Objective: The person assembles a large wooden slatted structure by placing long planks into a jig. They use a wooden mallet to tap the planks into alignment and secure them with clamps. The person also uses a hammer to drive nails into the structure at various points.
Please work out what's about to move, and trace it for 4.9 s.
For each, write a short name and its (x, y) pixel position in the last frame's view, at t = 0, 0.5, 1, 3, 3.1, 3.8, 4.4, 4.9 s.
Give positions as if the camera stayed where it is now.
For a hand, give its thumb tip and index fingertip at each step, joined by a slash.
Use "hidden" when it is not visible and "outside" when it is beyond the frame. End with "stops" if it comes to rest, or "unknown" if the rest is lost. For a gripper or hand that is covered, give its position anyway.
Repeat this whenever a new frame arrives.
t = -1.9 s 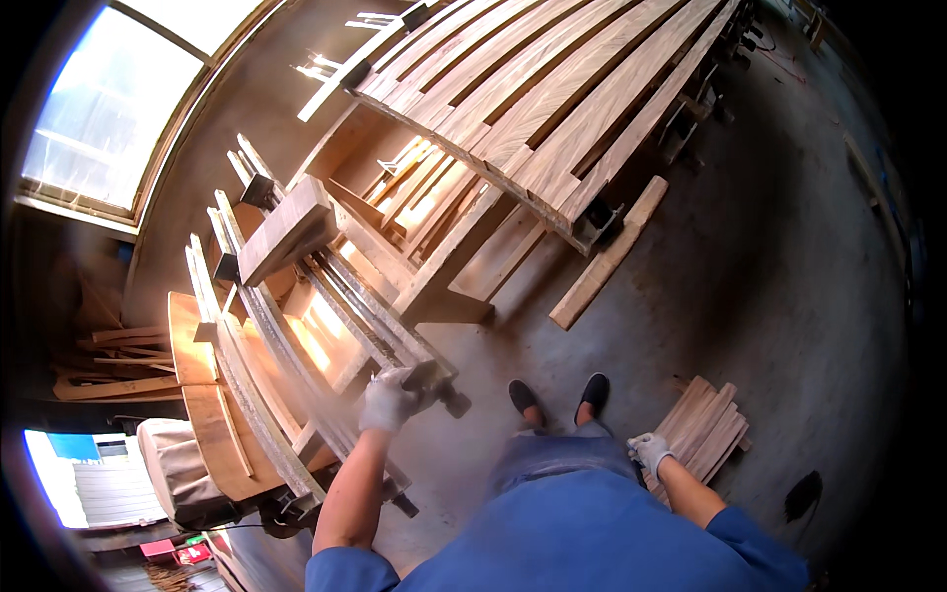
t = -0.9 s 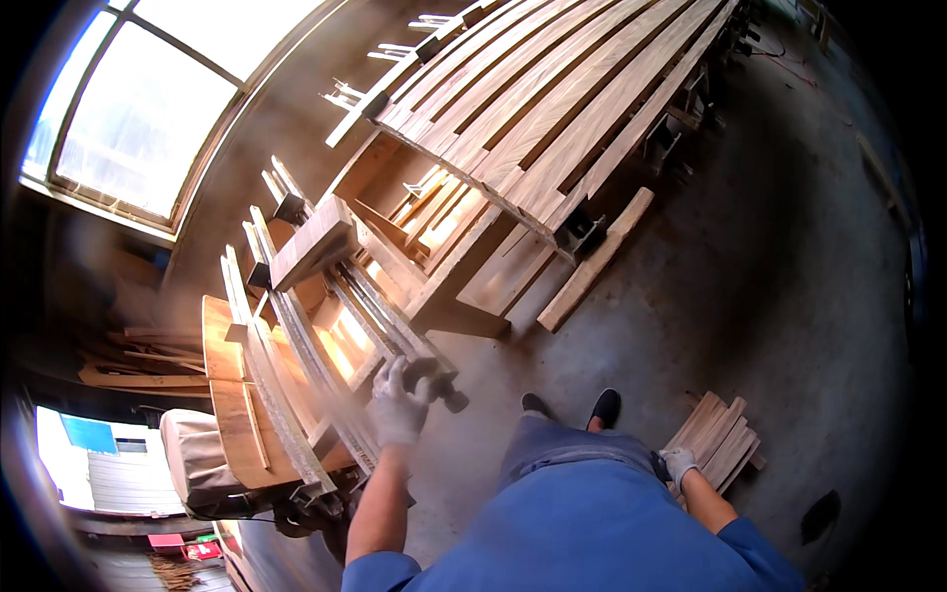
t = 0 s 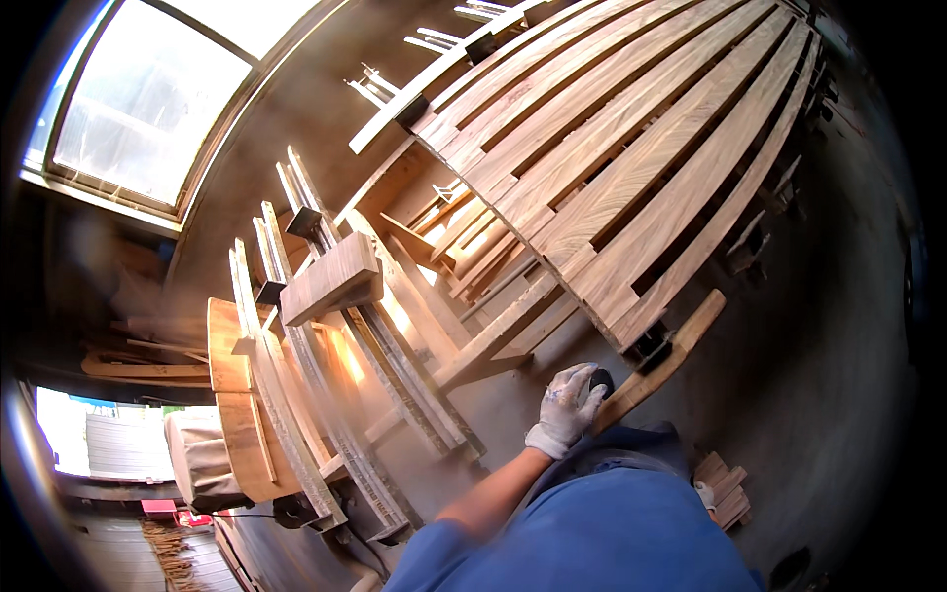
left hand: (600, 390)/(592, 368) (610, 375)/(600, 354) (618, 371)/(605, 350) (640, 358)/(633, 335) (640, 360)/(634, 338) (642, 348)/(640, 329) (775, 335)/(786, 317) (779, 304)/(774, 295)
right hand: (689, 483)/(689, 484) (710, 456)/(709, 459) (723, 440)/(722, 444) (719, 437)/(718, 439) (718, 439)/(717, 441) (718, 444)/(716, 449) (751, 429)/(747, 436) (757, 442)/(751, 452)

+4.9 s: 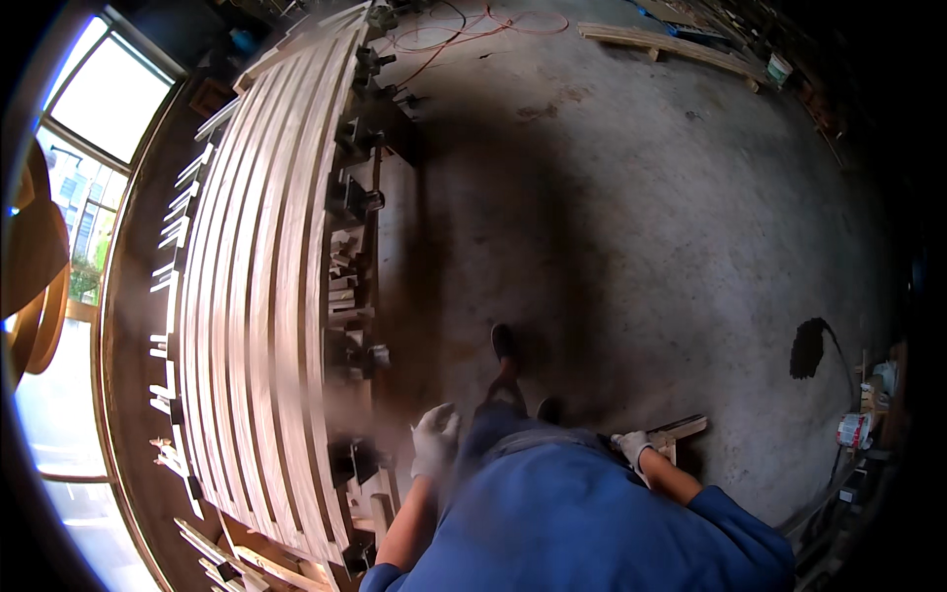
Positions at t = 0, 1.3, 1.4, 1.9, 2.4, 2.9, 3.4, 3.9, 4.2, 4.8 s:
left hand: (456, 415)/(450, 406) (486, 251)/(482, 255) (486, 249)/(482, 253) (496, 160)/(498, 163) (492, 111)/(491, 114) (529, 98)/(524, 107) (518, 51)/(512, 55) (528, 66)/(528, 71) (578, 61)/(583, 70) (563, 37)/(556, 44)
right hand: (608, 434)/(613, 441) (626, 140)/(629, 147) (620, 125)/(621, 132) (629, 130)/(634, 139) (625, 103)/(625, 107) (608, 54)/(610, 58) (601, 40)/(603, 44) (576, 24)/(579, 28) (559, 17)/(562, 17) (566, 24)/(569, 27)

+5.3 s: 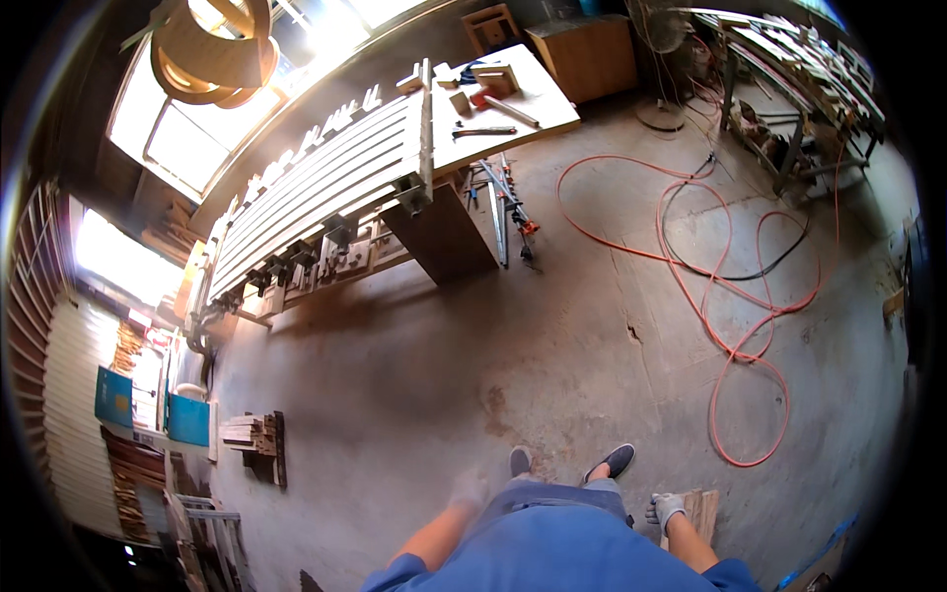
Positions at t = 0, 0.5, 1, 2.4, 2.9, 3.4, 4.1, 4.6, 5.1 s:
large slatted wooden panel: (311, 185) (311, 185) (311, 185) (311, 185) (311, 185) (311, 185) (311, 185) (336, 195) (314, 206)
left hand: (485, 480)/(483, 475) (456, 510)/(455, 508) (467, 551)/(468, 553) (370, 425)/(370, 424) (364, 392)/(366, 391) (305, 261)/(297, 256) (320, 257)/(316, 256) (324, 258)/(321, 257) (327, 249)/(322, 246)
right hand: (651, 495)/(650, 500) (619, 490)/(621, 497) (579, 477)/(586, 481) (489, 383)/(496, 391) (540, 257)/(547, 273) (452, 183)/(465, 188) (457, 189)/(469, 190) (464, 189)/(478, 189) (492, 185)/(502, 188)

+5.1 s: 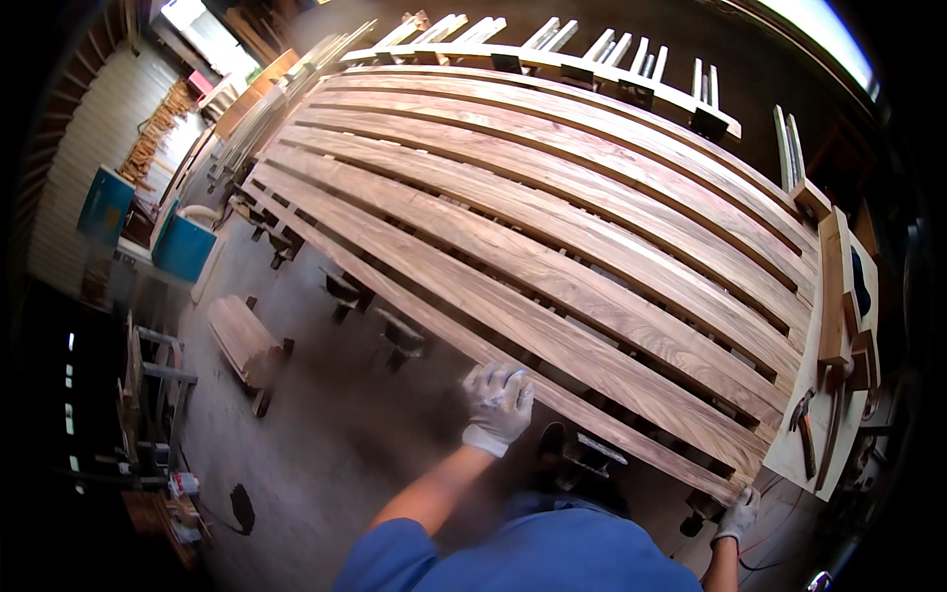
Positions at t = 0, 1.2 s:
left hand: (529, 386)/(523, 374) (577, 391)/(551, 368)
right hand: (749, 489)/(748, 488) (693, 440)/(726, 395)

